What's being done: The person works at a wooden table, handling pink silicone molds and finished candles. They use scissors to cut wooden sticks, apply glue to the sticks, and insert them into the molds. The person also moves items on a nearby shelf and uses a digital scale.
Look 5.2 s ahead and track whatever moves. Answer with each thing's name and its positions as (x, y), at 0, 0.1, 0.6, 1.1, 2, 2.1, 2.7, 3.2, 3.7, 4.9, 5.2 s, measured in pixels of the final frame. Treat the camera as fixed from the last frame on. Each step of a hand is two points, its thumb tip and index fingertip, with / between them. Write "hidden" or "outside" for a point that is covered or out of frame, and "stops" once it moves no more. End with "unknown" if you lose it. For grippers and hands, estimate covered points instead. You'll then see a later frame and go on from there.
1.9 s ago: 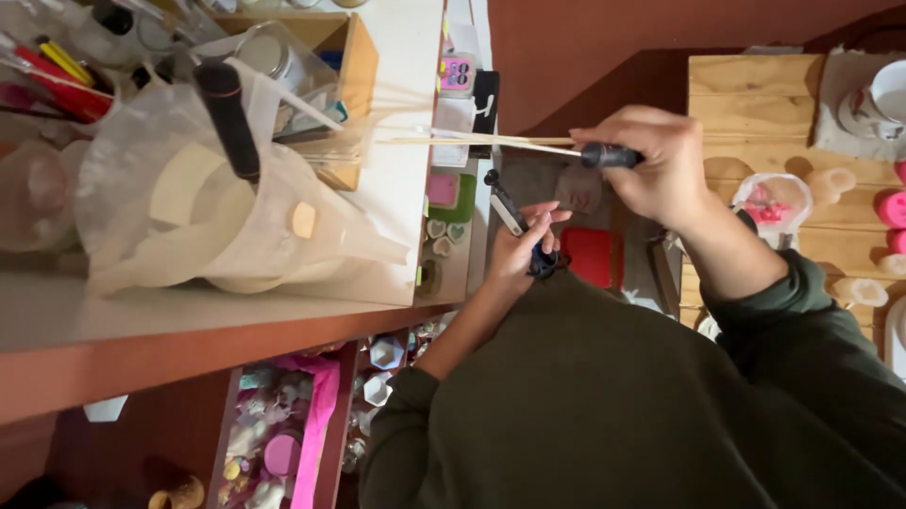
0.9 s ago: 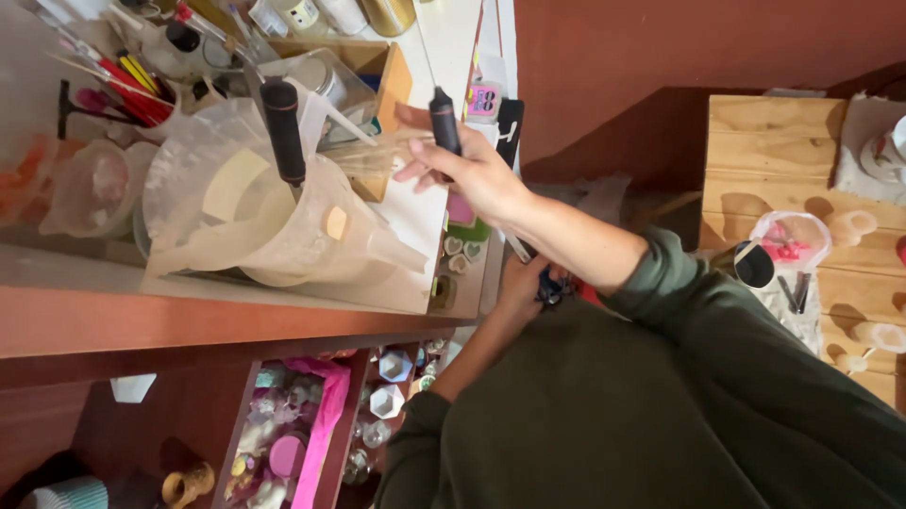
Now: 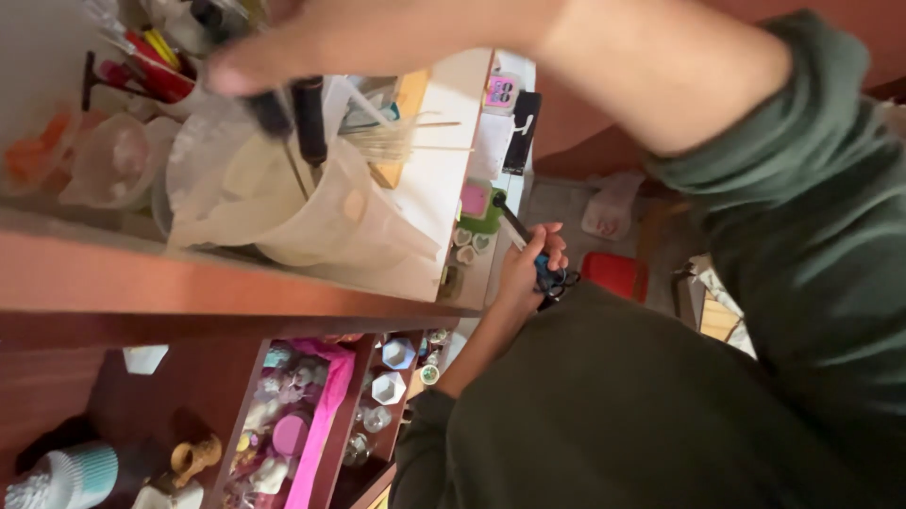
bunch of blue scissors and black wick trimmer: (534, 254) (535, 253) (558, 185) (565, 76) (426, 18) (428, 23) (449, 27) hidden hidden hidden hidden
left hand: (538, 230)/(556, 225) (538, 226)/(557, 226) (557, 171)/(576, 150) (551, 68)/(577, 41) (538, 116)/(572, 103) (540, 117)/(574, 104) (577, 163)/(611, 168) (617, 307)/(620, 306) (675, 384)/(669, 379) (780, 375)/(803, 370) (806, 375)/(804, 373)
right hand: (442, 47)/(451, 8) (479, 48)/(506, 23) (573, 215)/(581, 170) (565, 100)/(564, 64) (417, 22)/(421, 19) (416, 18)/(426, 20) outside (644, 360)/(644, 340) outside outside (833, 491)/(832, 485)

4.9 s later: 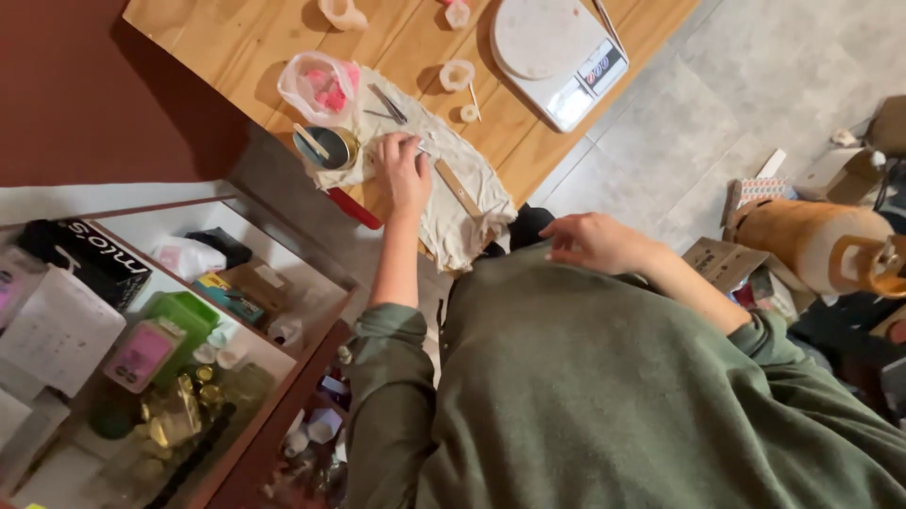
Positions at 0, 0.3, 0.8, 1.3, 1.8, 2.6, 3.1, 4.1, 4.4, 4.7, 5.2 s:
bunch of small white wick scraps: (422, 147) (409, 146) (416, 187) (419, 188) (415, 187) (415, 193) (411, 201) (428, 194) (437, 193) (437, 194) (411, 216)
left hand: (427, 158)/(422, 140) (419, 153)/(417, 152) (405, 180)/(409, 174) (411, 179)/(422, 167) (402, 174)/(415, 169) (401, 184)/(416, 174) (396, 191)/(412, 182) (413, 184)/(429, 178) (424, 182)/(442, 175) (424, 186)/(436, 181) (394, 207)/(411, 197)
right hand: (555, 260)/(548, 240) (516, 218)/(517, 206) (444, 139)/(449, 129) (445, 139)/(451, 134) (455, 148)/(458, 144) (427, 152)/(432, 148) (419, 156)/(430, 151) (401, 109)/(417, 121) (420, 109)/(424, 101) (434, 177)/(442, 173) (410, 162)/(410, 151)

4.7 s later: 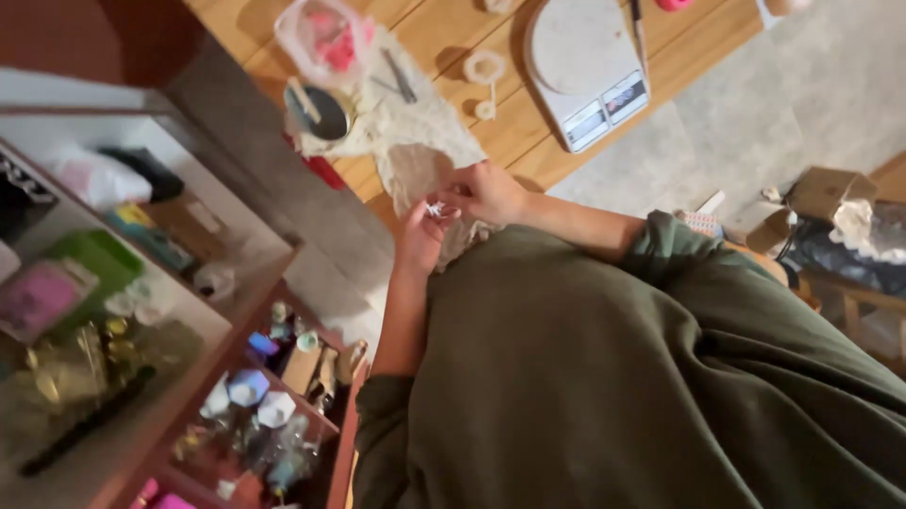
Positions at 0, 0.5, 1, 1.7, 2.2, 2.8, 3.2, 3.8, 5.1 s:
bunch of small white wick scraps: (435, 209) (404, 228) (399, 215) (374, 237) (406, 217) (409, 215) (477, 200) (555, 226) outside
left hand: (423, 198)/(436, 196) (387, 216)/(407, 208) (380, 204)/(401, 198) (360, 227)/(384, 216) (394, 207)/(416, 188) (403, 203)/(414, 191) (427, 181)/(414, 147) (555, 235)/(565, 219) outside
right hand: (442, 202)/(449, 198) (412, 170)/(413, 158) (410, 204)/(415, 192) (484, 173)/(493, 174) (437, 229)/(435, 222) (413, 224)/(420, 215) (476, 211)/(483, 197) (544, 227)/(545, 222) outside

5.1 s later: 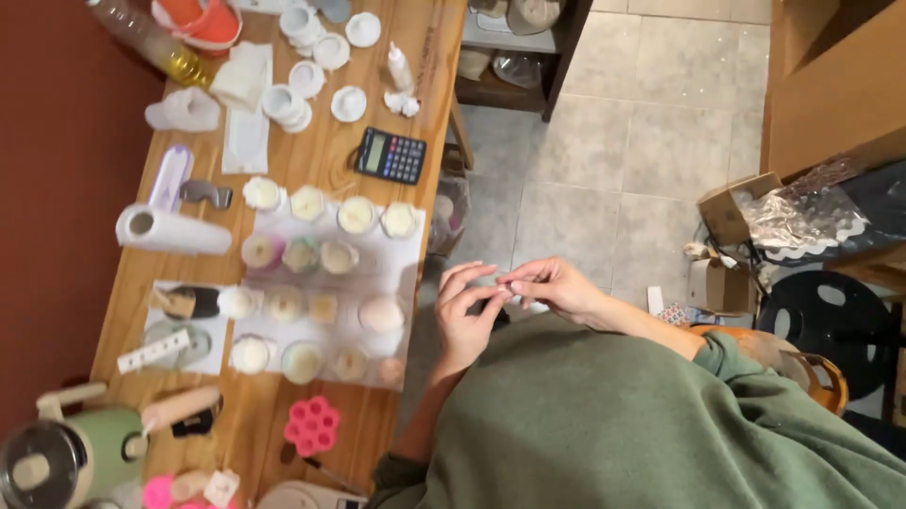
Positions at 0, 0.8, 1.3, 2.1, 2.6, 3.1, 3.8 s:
small glue bottle with white nozzle: (401, 69) (377, 63) outside (531, 331) outside outside outside
left hand: (511, 289)/(501, 291) (388, 81)/(379, 85) outside (547, 288)/(539, 287) (549, 476)/(549, 484) outside outside
right hand: (513, 288)/(503, 280) (513, 71)/(500, 76) outside (508, 314)/(490, 328) (567, 452)/(543, 451) outside outside

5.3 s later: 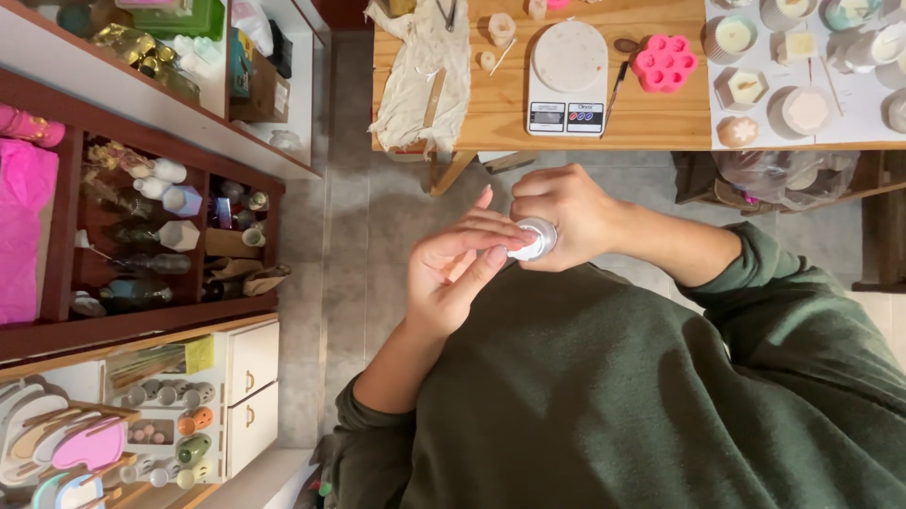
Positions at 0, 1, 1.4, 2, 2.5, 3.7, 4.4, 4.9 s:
small glue bottle with white nozzle: (534, 238) (557, 226) (557, 228) (507, 237) (526, 196) (371, 118) (300, 57) (284, 50)
left hand: (503, 251)/(521, 246) (484, 220)/(500, 216) (505, 228)/(495, 208) (466, 203)/(466, 201) (412, 98)/(413, 99) (364, 56)/(387, 77) (327, 67)/(313, 55) (315, 60)/(297, 49)
right hand: (513, 246)/(526, 232) (570, 252)/(580, 228) (565, 255)/(577, 236) (507, 276)/(527, 258) (510, 225)/(535, 222) (341, 124)/(362, 134) (384, 54)/(332, 41) (345, 62)/(336, 66)

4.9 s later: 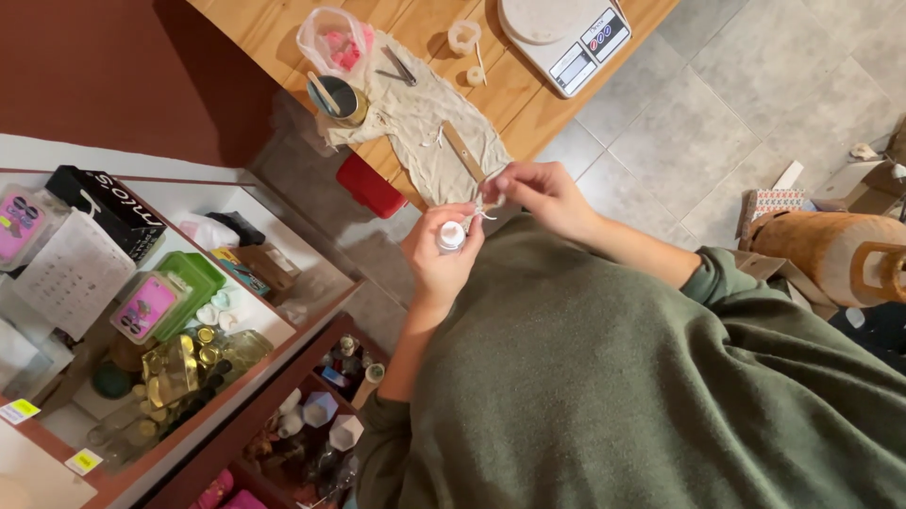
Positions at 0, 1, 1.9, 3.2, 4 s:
bunch of small white wick scraps: (483, 211) (481, 216) (492, 170) hidden hidden
small glue bottle with white nozzle: (452, 236) (440, 237) (457, 241) (408, 282) outside
left hand: (481, 213)/(468, 222) (482, 219)/(454, 225) (498, 227)/(475, 223) (444, 288)/(386, 254) (263, 376)/(289, 369)
right hand: (495, 184)/(484, 196) (490, 215)/(495, 215) (502, 160)/(493, 147) (383, 273)/(366, 259) outside

